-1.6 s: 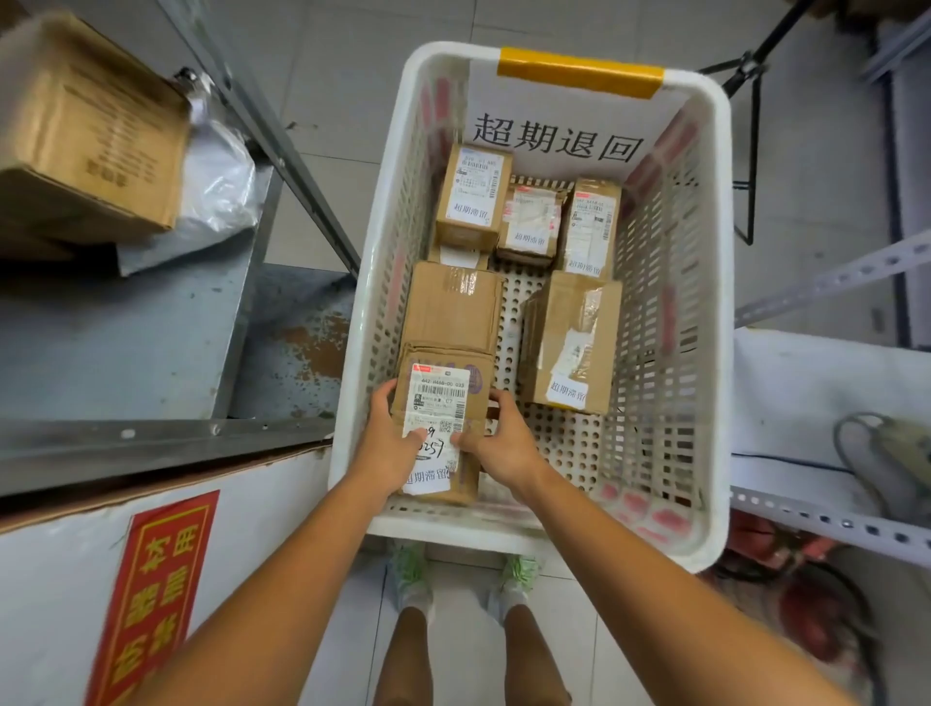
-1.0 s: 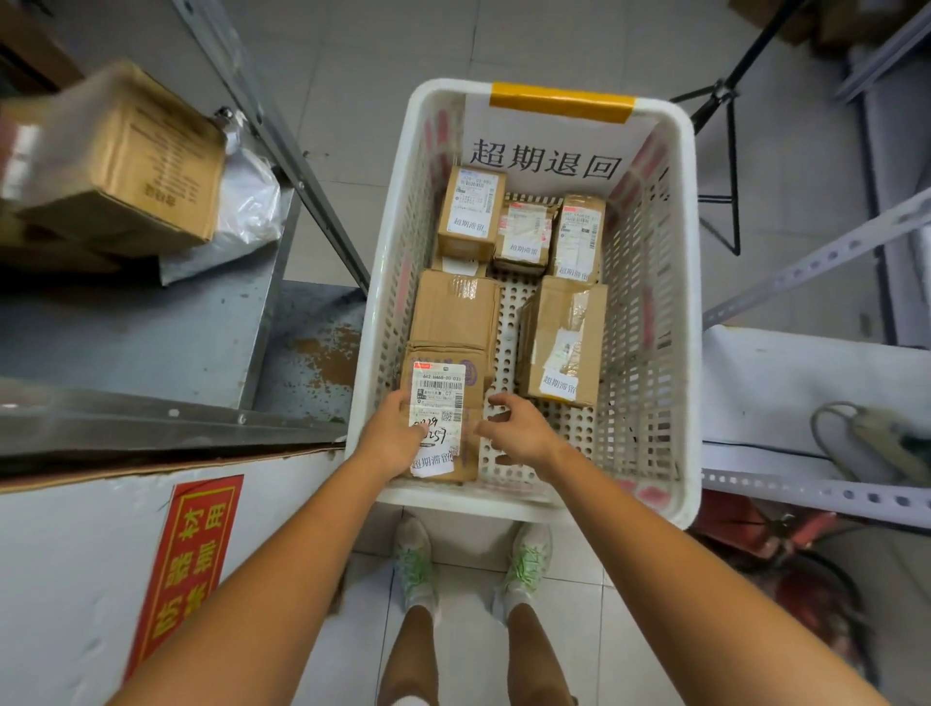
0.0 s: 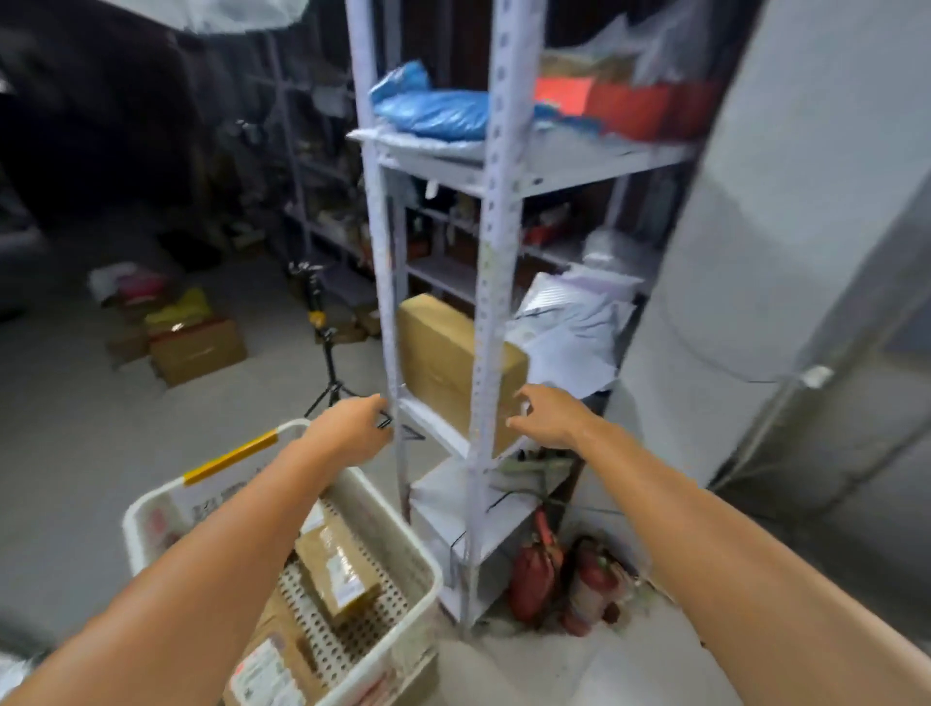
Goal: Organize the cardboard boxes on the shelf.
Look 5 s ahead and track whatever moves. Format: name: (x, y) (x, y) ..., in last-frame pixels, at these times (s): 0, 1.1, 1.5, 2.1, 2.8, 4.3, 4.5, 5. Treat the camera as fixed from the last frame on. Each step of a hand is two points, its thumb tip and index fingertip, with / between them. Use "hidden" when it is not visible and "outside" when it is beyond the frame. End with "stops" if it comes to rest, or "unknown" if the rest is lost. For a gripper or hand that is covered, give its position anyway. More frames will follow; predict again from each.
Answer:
left hand: (391, 426)/(388, 410) outside outside outside outside unknown
right hand: (507, 421)/(515, 401) outside outside outside outside unknown

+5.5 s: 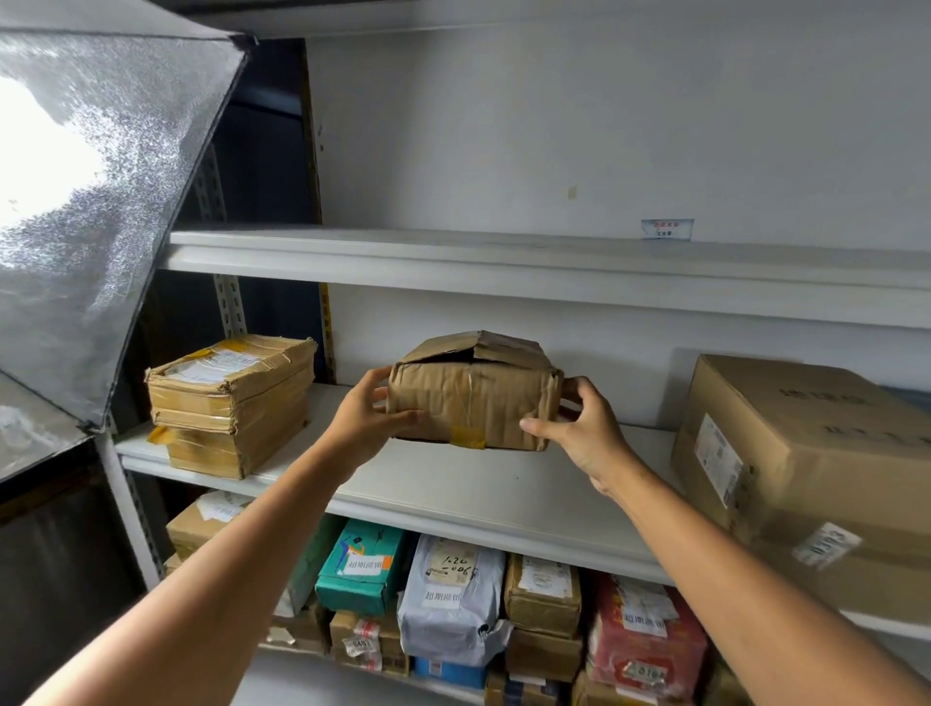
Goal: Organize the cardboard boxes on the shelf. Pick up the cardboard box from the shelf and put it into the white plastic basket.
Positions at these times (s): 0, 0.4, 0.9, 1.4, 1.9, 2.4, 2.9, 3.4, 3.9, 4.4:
crumpled cardboard box with loose flaps: (474, 392) (469, 392) (467, 394) (513, 414) (566, 462) (559, 451) stops
left hand: (424, 416)/(407, 373) (417, 413)/(408, 368) (410, 420)/(403, 377) (462, 442)/(452, 392) (526, 504)/(512, 450) (505, 528)/(494, 495) (412, 525)/(406, 496) (213, 512)/(210, 489) (187, 399)/(142, 378) (210, 401)/(160, 377)
right hand: (521, 422)/(545, 391) (507, 426)/(545, 385) (505, 431)/(543, 383) (566, 455)/(590, 419) (629, 514)/(656, 478) (639, 547)/(660, 530) (529, 536)/(534, 502) (338, 488)/(349, 464) (254, 357)/(299, 358) (247, 381)/(291, 361)

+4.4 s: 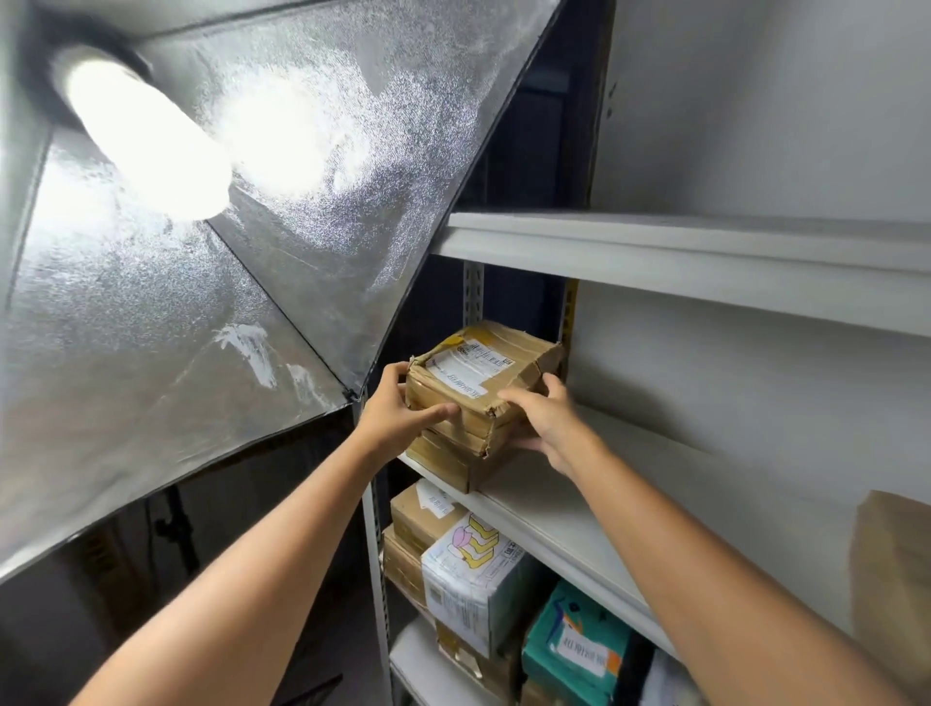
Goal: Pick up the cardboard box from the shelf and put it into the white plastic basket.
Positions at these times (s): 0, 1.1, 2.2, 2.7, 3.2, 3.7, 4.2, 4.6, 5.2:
worn cardboard box with yellow tape: (482, 381) outside hidden hidden hidden hidden hidden hidden hidden
left hand: (459, 409)/(416, 368) outside unknown
right hand: (496, 392)/(541, 373) outside unknown

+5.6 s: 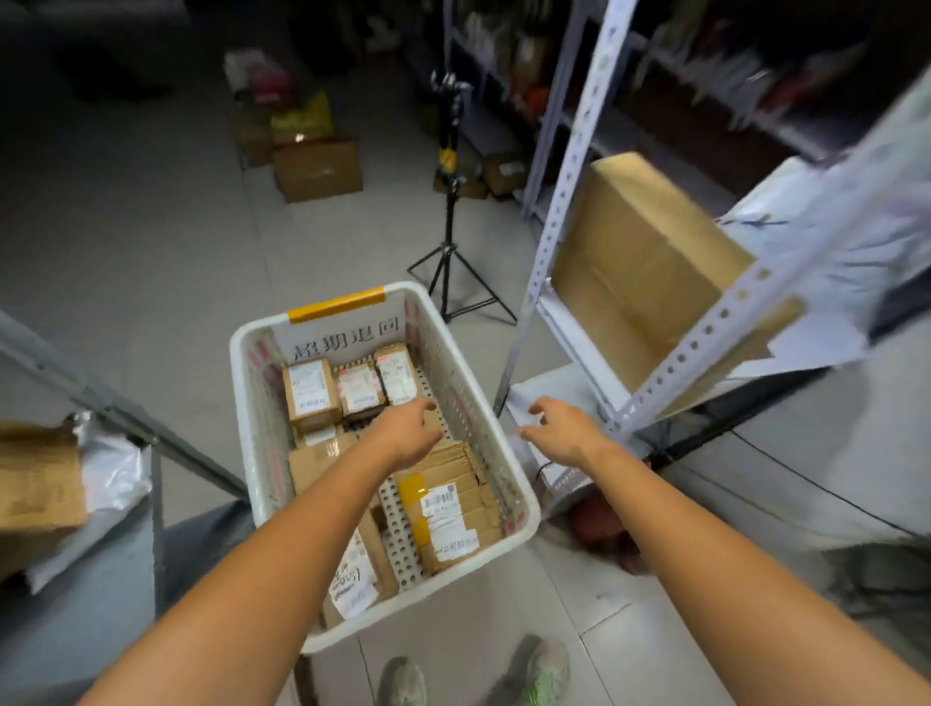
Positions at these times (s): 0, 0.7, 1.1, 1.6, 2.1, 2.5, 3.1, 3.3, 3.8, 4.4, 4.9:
left hand: (444, 425)/(435, 401) outside/(912, 399) outside outside unknown
right hand: (521, 428)/(532, 411) outside outside unknown

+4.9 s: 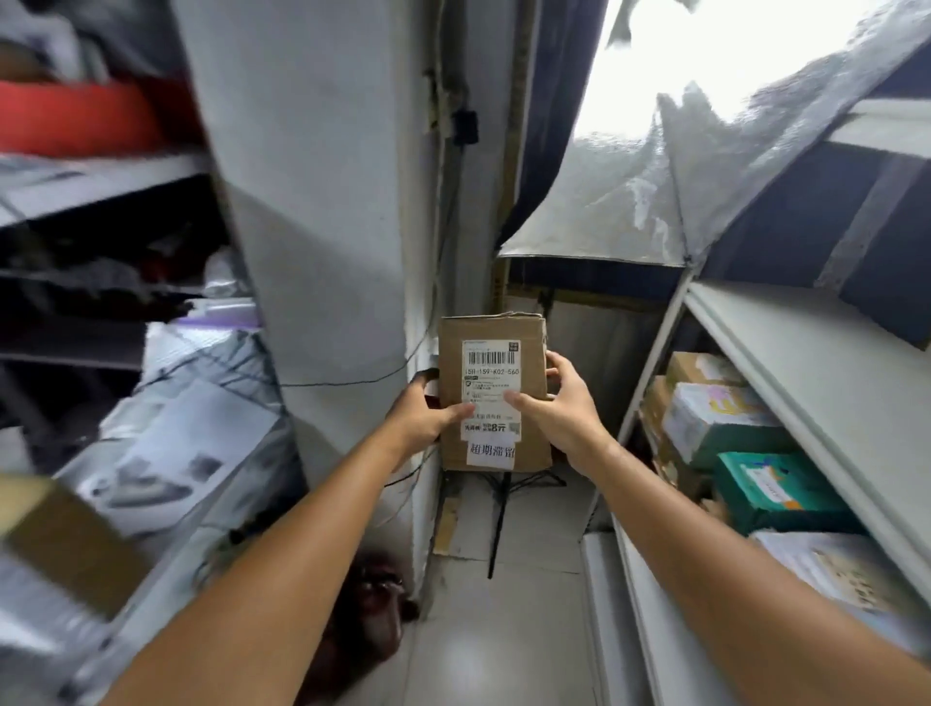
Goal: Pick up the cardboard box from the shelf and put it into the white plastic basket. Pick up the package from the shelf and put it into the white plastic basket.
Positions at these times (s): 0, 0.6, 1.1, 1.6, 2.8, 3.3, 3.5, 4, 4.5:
neat cardboard box with long white label: (495, 392) (163, 633) outside outside outside outside outside outside outside
left hand: (483, 406)/(447, 377) (132, 675)/(50, 657) outside outside outside outside outside outside outside
right hand: (501, 395)/(535, 354) (180, 632)/(209, 545) outside outside outside outside outside outside outside

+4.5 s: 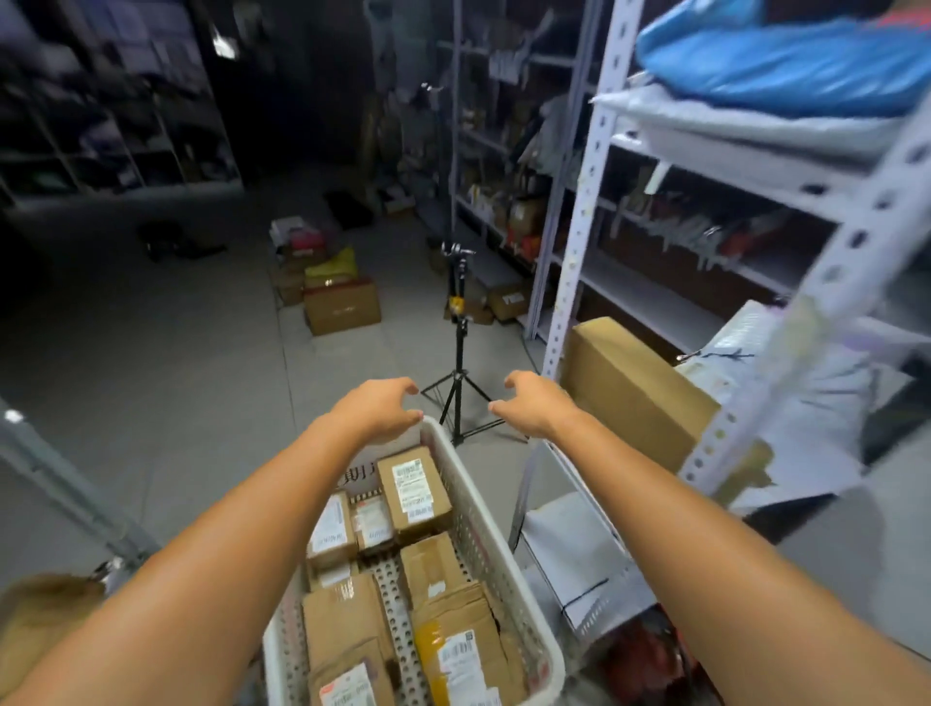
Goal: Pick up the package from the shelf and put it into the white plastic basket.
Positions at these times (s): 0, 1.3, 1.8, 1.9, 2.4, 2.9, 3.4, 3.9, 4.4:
left hand: (423, 411)/(414, 387) outside unknown

